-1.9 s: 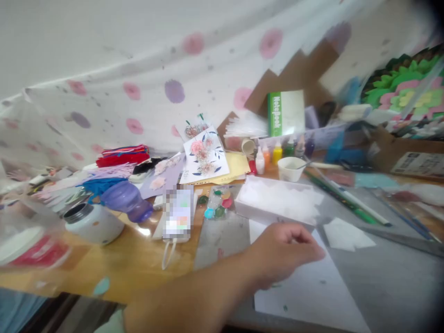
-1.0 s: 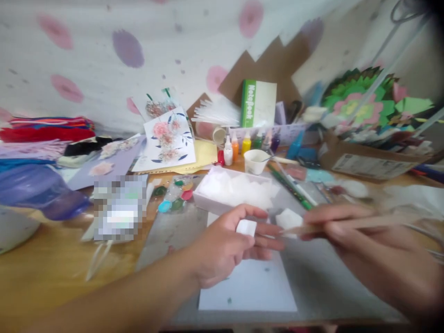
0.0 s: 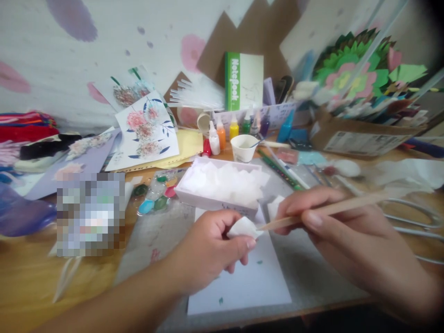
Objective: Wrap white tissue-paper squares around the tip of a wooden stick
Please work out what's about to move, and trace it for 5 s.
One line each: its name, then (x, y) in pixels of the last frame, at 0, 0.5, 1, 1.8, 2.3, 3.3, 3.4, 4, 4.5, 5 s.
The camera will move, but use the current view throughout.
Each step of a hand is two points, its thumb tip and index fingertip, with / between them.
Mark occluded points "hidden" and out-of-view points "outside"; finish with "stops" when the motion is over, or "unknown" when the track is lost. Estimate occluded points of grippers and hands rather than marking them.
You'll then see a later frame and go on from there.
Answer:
thin wooden stick: (326, 210) (325, 218) (334, 228) (339, 248) (319, 204) (351, 227) (351, 228) (350, 226) (340, 226) (327, 236)
white tissue-paper square: (245, 228) (249, 235) (255, 232) (255, 229) (262, 230) (256, 235) (257, 236) (258, 237) (260, 240) (252, 242)
left hand: (254, 241)/(246, 247) (259, 249)/(251, 253) (261, 242)/(237, 229) (249, 231)/(244, 243) (258, 245)/(261, 253) (256, 237)/(241, 225) (256, 238)/(242, 225) (258, 239)/(243, 226) (258, 241)/(242, 228) (264, 240)/(246, 227)
right hand: (302, 214)/(290, 214) (295, 223)/(283, 227) (292, 231)/(284, 239) (287, 239)/(277, 245) (298, 204)/(294, 210) (314, 229)/(304, 236) (310, 227)/(301, 238) (314, 224)/(303, 234) (302, 229)/(293, 235) (288, 239)/(281, 251)

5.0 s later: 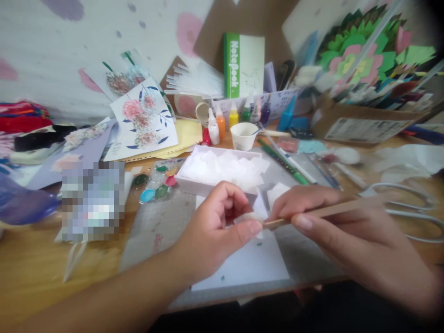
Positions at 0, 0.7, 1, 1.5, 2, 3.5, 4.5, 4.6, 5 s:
thin wooden stick: (325, 212) (327, 202) (325, 210) (344, 189) (350, 196) (327, 206) (334, 203) (345, 204) (341, 236)
white tissue-paper square: (251, 223) (259, 219) (258, 223) (264, 201) (263, 211) (251, 207) (254, 212) (256, 211) (249, 213)
left hand: (263, 221)/(245, 210) (247, 206)/(237, 213) (256, 219)/(246, 232) (221, 188)/(215, 200) (247, 208)/(247, 197) (255, 207)/(253, 207) (256, 217)/(246, 216) (247, 212)/(233, 213) (261, 224)/(242, 228)
right hand: (286, 217)/(279, 229) (299, 207)/(286, 217) (292, 214)/(277, 223) (304, 191)/(288, 204) (314, 197)/(308, 204) (300, 209)/(290, 213) (297, 207)/(288, 212) (297, 206)/(290, 211) (284, 223)/(270, 229)

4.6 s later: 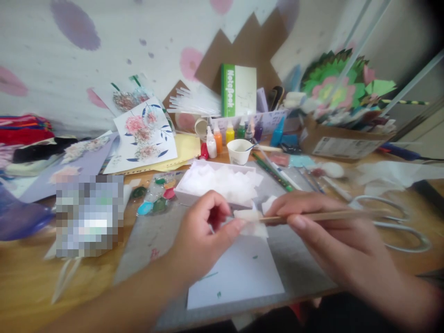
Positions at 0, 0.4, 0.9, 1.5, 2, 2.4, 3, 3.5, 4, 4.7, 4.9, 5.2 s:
thin wooden stick: (323, 216) (322, 245) (321, 200) (315, 207) (313, 209) (302, 204) (313, 211) (320, 206) (322, 209) (322, 213) (320, 218) (325, 226)
white tissue-paper square: (251, 223) (244, 225) (261, 207) (243, 221) (253, 225) (252, 218) (253, 227) (244, 221) (245, 223) stops
left hand: (243, 224)/(230, 225) (256, 236)/(239, 240) (209, 187)/(206, 187) (246, 215)/(238, 227) (248, 220)/(246, 217) (209, 188)/(210, 193) (247, 224)/(244, 218) (245, 218)/(242, 225) (247, 219)/(242, 228) (246, 221)/(242, 231) (249, 224)/(242, 232) (242, 217)/(232, 219)
right hand: (286, 219)/(280, 223) (275, 235)/(263, 240) (295, 197)/(285, 202) (292, 210)/(284, 210) (286, 214)/(277, 216) (282, 204)/(275, 211) (288, 215)/(278, 217) (296, 209)/(291, 212) (295, 212)/(291, 215) (292, 214)/(282, 219) (288, 219)/(276, 225) (284, 227)/(276, 232)

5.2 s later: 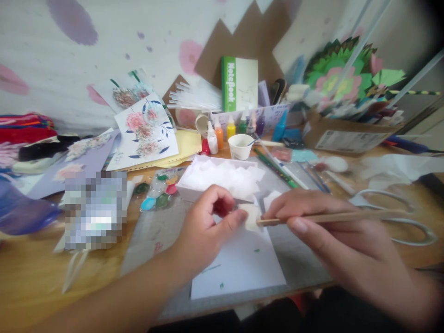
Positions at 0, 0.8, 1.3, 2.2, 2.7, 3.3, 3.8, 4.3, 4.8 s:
thin wooden stick: (327, 217) (322, 216) (318, 207) (313, 208) (316, 207) (314, 200) stops
left hand: (244, 211)/(234, 213) (253, 223)/(246, 226) (256, 223)/(244, 226) (256, 225)/(251, 226) (249, 218)/(253, 228) (259, 226)/(249, 221) (248, 214)/(248, 223) (255, 220)/(247, 225) (254, 219)/(248, 226)
right hand: (286, 219)/(278, 224) (283, 217)/(276, 218) (292, 208)/(279, 210) (285, 208)/(274, 209) (288, 208)/(273, 213) (296, 201)/(286, 204) (292, 198)/(284, 203) (292, 200)/(283, 204) (294, 198)/(287, 205)

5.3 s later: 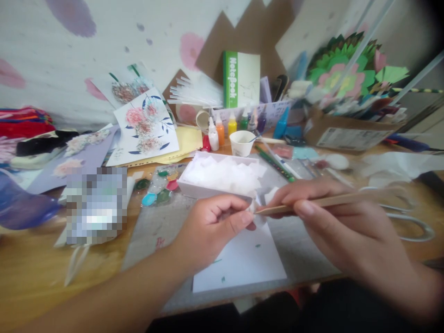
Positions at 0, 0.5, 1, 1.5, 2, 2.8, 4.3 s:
thin wooden stick: (319, 203) (323, 212) (317, 203) (334, 163) (317, 174) (304, 184) hidden
white tissue-paper square: (255, 214) (255, 212) (256, 211) (253, 204) (252, 204) (257, 212) (242, 221)
left hand: (255, 212)/(256, 218) (251, 208)/(255, 217) (252, 209)/(254, 218) (245, 201)/(248, 208) (244, 199)/(247, 205) (253, 210)/(245, 212) (239, 215)/(227, 224)
right hand: (291, 203)/(277, 210) (282, 212)/(271, 213) (284, 205)/(269, 211) (313, 160)/(313, 163) (301, 175)/(297, 178) (287, 184)/(284, 189) (250, 165)/(254, 170)

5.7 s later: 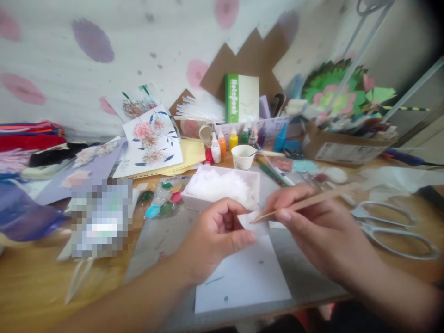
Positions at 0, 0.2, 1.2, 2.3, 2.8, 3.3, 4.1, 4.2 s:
thin wooden stick: (307, 203) (307, 204) (313, 217) (313, 217) (315, 220) (311, 215) (312, 215) (311, 211)
white tissue-paper square: (253, 225) (247, 218) (254, 240) (255, 241) (253, 239) (254, 237) stops
left hand: (259, 231)/(245, 221) (249, 220)/(240, 221) (258, 232)/(254, 237) (260, 235)/(254, 238) (261, 239)/(255, 235) (253, 225)/(253, 235) (254, 227)/(248, 226) (251, 224)/(245, 222)
right hand: (275, 213)/(275, 213) (271, 220)/(268, 209) (279, 224)/(282, 227) (278, 226)/(280, 231) (281, 227)/(279, 232) (277, 222)/(277, 226) (273, 221)/(274, 226) (275, 218)/(275, 221)

